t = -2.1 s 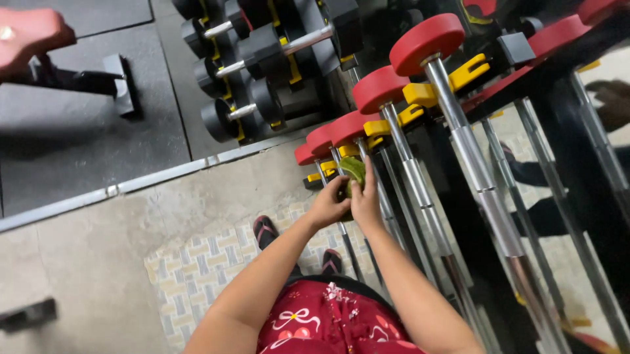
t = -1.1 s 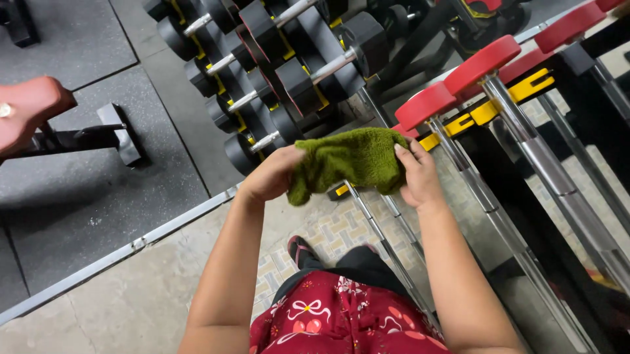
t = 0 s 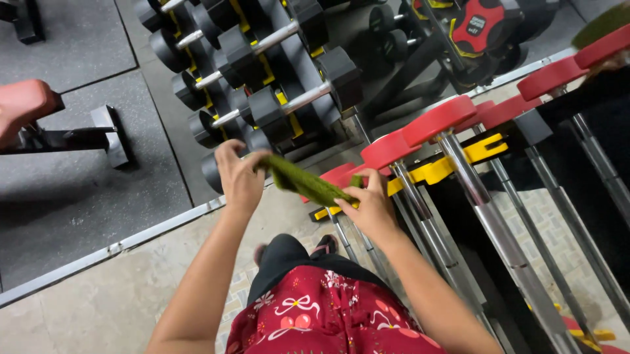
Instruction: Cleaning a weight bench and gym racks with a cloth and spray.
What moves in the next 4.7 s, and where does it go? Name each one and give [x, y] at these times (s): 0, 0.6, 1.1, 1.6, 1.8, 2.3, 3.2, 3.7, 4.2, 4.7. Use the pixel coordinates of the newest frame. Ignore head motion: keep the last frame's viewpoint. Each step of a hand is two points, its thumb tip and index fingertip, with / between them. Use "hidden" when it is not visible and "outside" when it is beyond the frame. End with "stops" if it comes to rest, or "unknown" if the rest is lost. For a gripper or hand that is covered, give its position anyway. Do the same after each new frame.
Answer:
green cleaning cloth: [308, 183] [327, 136] [400, 128] [371, 166] [373, 161] [376, 152] [366, 153] [378, 172] [381, 135] [359, 177]
left hand: [264, 167]/[269, 153] [303, 113]/[340, 123] [397, 157]/[404, 140] [419, 148]/[421, 139] [422, 138]/[423, 138] [388, 129]/[400, 145] [392, 181]/[360, 158] [359, 193]/[371, 178] [377, 141]/[378, 139] [363, 142]/[374, 158]
right hand: [340, 204]/[346, 193] [381, 187]/[380, 173] [402, 196]/[421, 190] [406, 198]/[417, 201] [406, 198]/[418, 203] [407, 200]/[418, 202] [413, 199]/[419, 201] [412, 203]/[418, 203] [408, 197]/[417, 201] [407, 198]/[417, 203]

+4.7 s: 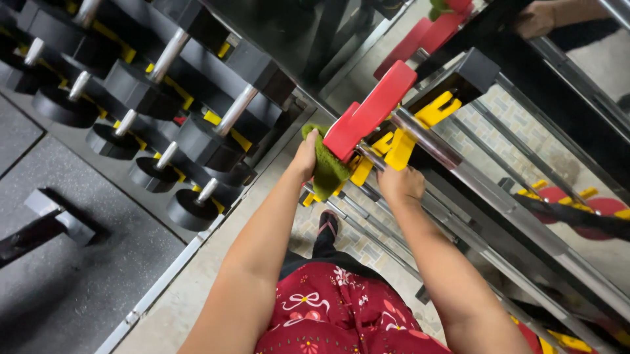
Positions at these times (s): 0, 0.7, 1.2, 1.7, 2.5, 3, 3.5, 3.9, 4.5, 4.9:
green cleaning cloth: [326, 165] [339, 165] [329, 171] [321, 188] [316, 241] [368, 270] [420, 222] [406, 211] [406, 242] [394, 212]
left hand: [315, 130]/[332, 139] [350, 191]/[342, 164] [336, 177]/[309, 156] [334, 202]/[323, 207] [311, 254]/[294, 227] [347, 282]/[352, 262] [370, 274]/[365, 247] [359, 273]/[351, 252] [393, 260]/[379, 241] [387, 261]/[374, 233]
right hand: [380, 170]/[391, 170] [381, 168]/[392, 169] [379, 167]/[391, 167] [380, 177]/[387, 153] [334, 256]/[341, 247] [385, 266]/[390, 259] [416, 236]/[438, 219] [406, 223]/[417, 208] [420, 247]/[423, 241] [387, 229]/[401, 203]

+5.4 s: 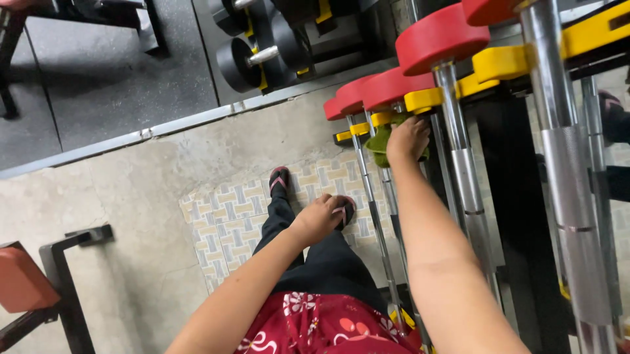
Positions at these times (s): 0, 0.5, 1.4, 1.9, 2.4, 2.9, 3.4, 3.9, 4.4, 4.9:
green cleaning cloth: [384, 144] [417, 211] [323, 293] [329, 344] outside [454, 348] [435, 274] [434, 274] outside outside
left hand: [341, 215]/[340, 200] [386, 230]/[391, 215] [327, 302]/[328, 273] outside/[343, 339] outside/[377, 347] outside/[406, 331] [371, 351]/[367, 337] outside/[378, 343] outside outside
right hand: [391, 124]/[412, 119] [417, 213]/[439, 202] [338, 290]/[353, 265] [352, 341]/[348, 319] outside [439, 352]/outside [427, 270]/[452, 266] [430, 279]/[454, 274] outside outside

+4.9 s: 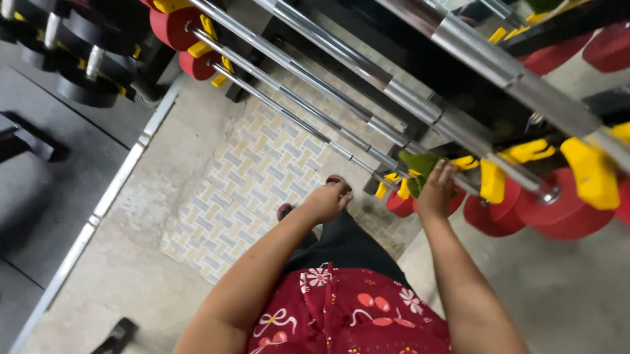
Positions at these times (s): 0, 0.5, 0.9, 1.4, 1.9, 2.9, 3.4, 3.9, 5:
green cleaning cloth: [418, 167] [324, 217] [337, 258] [408, 242] [456, 181] [429, 207] [416, 203] [412, 172] [389, 164]
left hand: [349, 199]/[348, 193] [320, 219]/[309, 191] [326, 242]/[320, 225] [350, 229]/[353, 216] [382, 226]/[383, 215] [392, 242]/[389, 234] [382, 247]/[381, 240] [361, 236]/[360, 230] [344, 213]/[343, 211]
right hand: [432, 178]/[444, 159] [330, 216]/[333, 201] [346, 256]/[341, 242] [418, 242]/[435, 222] [427, 205]/[434, 182] [438, 212]/[434, 203] [416, 207]/[419, 201] [406, 188]/[413, 181] [393, 163]/[399, 157]

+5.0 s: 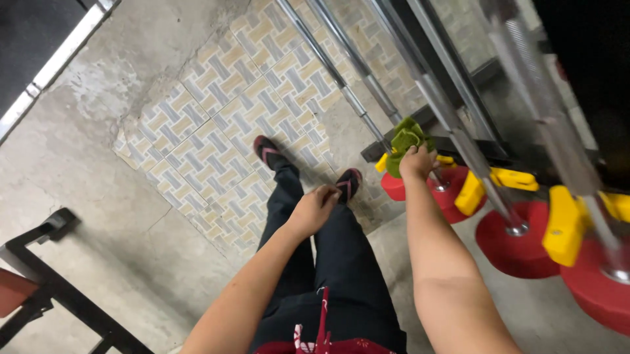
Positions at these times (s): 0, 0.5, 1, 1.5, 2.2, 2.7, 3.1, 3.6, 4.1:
green cleaning cloth: [407, 144] [367, 88] [183, 29] [294, 37] outside outside [351, 40] [193, 68] [104, 84]
left hand: [336, 198]/[336, 193] [275, 134]/[279, 132] [195, 39]/[178, 33] [274, 49]/[271, 45] [254, 5]/[258, 3] outside [216, 17]/[223, 16] [189, 68]/[174, 65] [109, 113]/[101, 78]
right hand: [413, 144]/[421, 139] [373, 91]/[377, 86] [208, 42]/[204, 35] [330, 56]/[325, 38] outside outside [354, 65]/[364, 50] [223, 85]/[233, 84] [126, 145]/[128, 115]

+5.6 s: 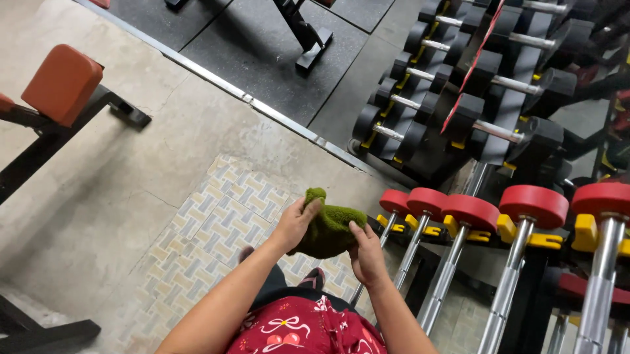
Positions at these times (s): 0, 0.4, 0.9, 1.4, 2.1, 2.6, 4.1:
green cleaning cloth: [329, 228] [309, 203] [248, 154] [210, 133] [214, 31] [175, 16] outside
left hand: [314, 198]/[319, 205] [302, 177]/[309, 191] [231, 145]/[237, 142] [187, 109]/[189, 130] [189, 19]/[186, 39] [104, 3]/[103, 8] outside
right hand: [355, 223]/[349, 214] [331, 202]/[327, 193] [279, 152]/[275, 145] [238, 113]/[228, 113] [229, 13]/[224, 19] outside/[175, 7] outside

